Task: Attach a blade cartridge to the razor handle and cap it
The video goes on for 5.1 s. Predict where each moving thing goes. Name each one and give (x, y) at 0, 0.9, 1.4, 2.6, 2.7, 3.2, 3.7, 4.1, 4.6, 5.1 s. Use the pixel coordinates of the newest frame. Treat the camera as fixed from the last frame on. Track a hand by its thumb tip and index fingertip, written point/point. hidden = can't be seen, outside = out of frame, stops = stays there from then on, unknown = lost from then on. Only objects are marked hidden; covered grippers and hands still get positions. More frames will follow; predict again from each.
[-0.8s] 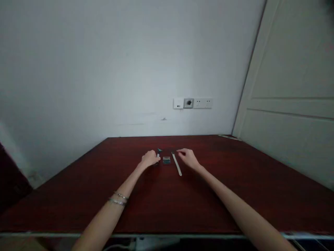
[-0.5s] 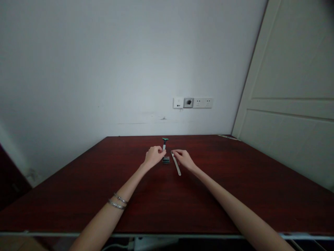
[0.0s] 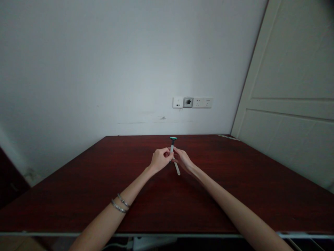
grey and black razor handle: (172, 149) (173, 152) (174, 152) (168, 165) (168, 166) (171, 164) (172, 164) (171, 164) (173, 159) (172, 159)
razor blade cartridge with green strip: (173, 138) (174, 139) (172, 140) (162, 153) (163, 153) (165, 152) (165, 153) (165, 153) (169, 146) (169, 147)
left hand: (172, 153)/(169, 158) (173, 153)/(170, 160) (159, 143)/(161, 151) (159, 142)/(167, 144) (160, 143)/(168, 145) (160, 144)/(169, 145) (162, 145)/(171, 146) (162, 145)/(171, 146) (166, 147)/(171, 144) (166, 149)/(170, 144)
right hand: (173, 148)/(168, 150) (175, 148)/(171, 150) (174, 148)/(172, 151) (166, 154)/(164, 164) (166, 154)/(165, 164) (168, 152)/(167, 163) (167, 153)/(168, 163) (167, 153)/(168, 163) (172, 148)/(171, 159) (172, 148)/(170, 159)

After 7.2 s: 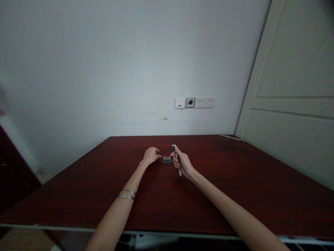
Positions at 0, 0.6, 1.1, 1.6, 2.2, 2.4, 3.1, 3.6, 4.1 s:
grey and black razor handle: (176, 156) (176, 157) (177, 157) (177, 153) (174, 151) (173, 151) (167, 147) stops
white toothbrush: (178, 169) (178, 169) (178, 169) (178, 169) (178, 169) (178, 169) (177, 163) (178, 159) (179, 140)
left hand: (161, 157)/(160, 153) (159, 157)/(157, 156) (157, 149)/(155, 150) (164, 144)/(165, 149) (176, 158)/(175, 157) (176, 155)/(175, 157) (171, 150)/(170, 152) (169, 150)/(169, 152) (168, 153)/(169, 154)
right hand: (176, 147)/(172, 155) (175, 148)/(171, 157) (175, 148)/(172, 154) (176, 147)/(173, 147) (172, 148)/(172, 146) (170, 147)/(171, 146) (175, 160)/(176, 155) (176, 157)/(174, 155) (180, 144)/(177, 139)

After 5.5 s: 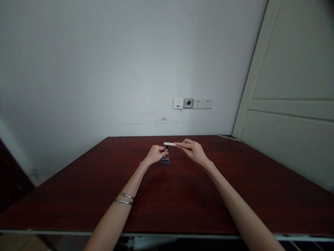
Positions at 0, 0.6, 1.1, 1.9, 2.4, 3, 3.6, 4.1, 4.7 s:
white toothbrush: (178, 145) (180, 144) (182, 144) (179, 142) (181, 141) (188, 141) (185, 141) stops
right hand: (181, 147)/(176, 142) (182, 146)/(178, 142) (183, 146)/(178, 142) (180, 143)/(176, 138) (182, 143)/(178, 138) (188, 143)/(184, 138) (185, 143)/(181, 138) stops

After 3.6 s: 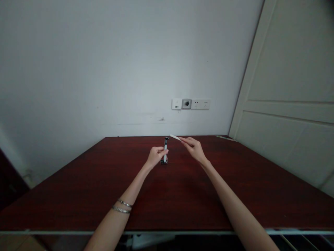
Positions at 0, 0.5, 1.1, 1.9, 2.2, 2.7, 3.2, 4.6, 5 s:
white toothbrush: (183, 141) (182, 142) (182, 142) (176, 153) (172, 160) (176, 152) (176, 153) (172, 158) (173, 157)
right hand: (183, 143)/(179, 138) (182, 144)/(178, 139) (183, 145)/(178, 139) (174, 145)/(173, 149) (171, 150)/(170, 157) (174, 147)/(173, 153) (174, 150)/(173, 156) (171, 152)/(170, 158) (171, 153)/(170, 159)

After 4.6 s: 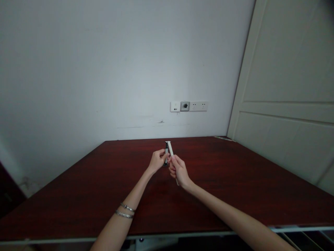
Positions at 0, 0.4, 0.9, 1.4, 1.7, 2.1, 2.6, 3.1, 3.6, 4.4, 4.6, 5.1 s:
white toothbrush: (173, 161) (174, 160) (180, 150) (177, 153) (176, 152) (177, 154) (182, 144) (175, 138) (175, 141) (180, 140) (180, 145) (176, 158)
right hand: (172, 155)/(171, 161) (172, 156)/(171, 161) (180, 149)/(176, 145) (178, 156)/(170, 152) (178, 154)/(170, 151) (179, 155)/(171, 153) (181, 144)/(175, 138) (174, 141)/(169, 137) (174, 143)/(170, 139) (178, 141)/(175, 136) (179, 142)/(176, 146) (174, 150)/(172, 157)

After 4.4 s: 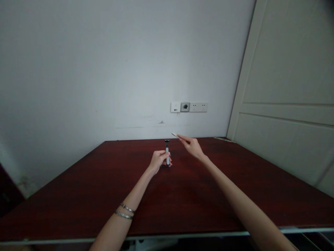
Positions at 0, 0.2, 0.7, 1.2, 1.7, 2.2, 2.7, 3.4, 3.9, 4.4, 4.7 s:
white toothbrush: (182, 139) (182, 145) (178, 158) (177, 156) (174, 162) (179, 158) (183, 151) (182, 145) (180, 147) (178, 148) (176, 149)
right hand: (180, 141)/(176, 136) (181, 141)/(177, 146) (176, 150)/(174, 156) (175, 148)/(174, 155) (171, 150)/(171, 157) (177, 150)/(176, 158) (180, 150)/(186, 156) (180, 145)/(181, 152) (177, 147)/(173, 139) (175, 147)/(172, 141) (176, 149)/(170, 143)

